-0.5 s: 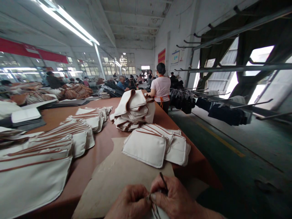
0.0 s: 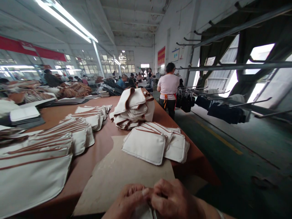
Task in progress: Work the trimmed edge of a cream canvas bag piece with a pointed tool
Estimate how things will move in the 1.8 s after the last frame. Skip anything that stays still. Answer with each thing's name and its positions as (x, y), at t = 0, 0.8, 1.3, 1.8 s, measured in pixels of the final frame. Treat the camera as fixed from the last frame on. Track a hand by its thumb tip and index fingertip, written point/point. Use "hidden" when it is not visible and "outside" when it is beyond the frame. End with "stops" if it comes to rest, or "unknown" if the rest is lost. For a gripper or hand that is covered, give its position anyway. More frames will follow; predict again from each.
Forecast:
cream canvas bag piece with brown trim: (146, 212) (153, 212) (153, 216) (156, 218)
thin dark pointed tool: (167, 179) (175, 181) (174, 184) (168, 185)
left hand: (151, 194)/(143, 205) (151, 195)/(142, 207) (151, 199)/(141, 209) (153, 210)/(144, 214)
right hand: (154, 212)/(151, 206) (165, 204)/(157, 183) (161, 209)/(154, 191) (162, 216)/(154, 202)

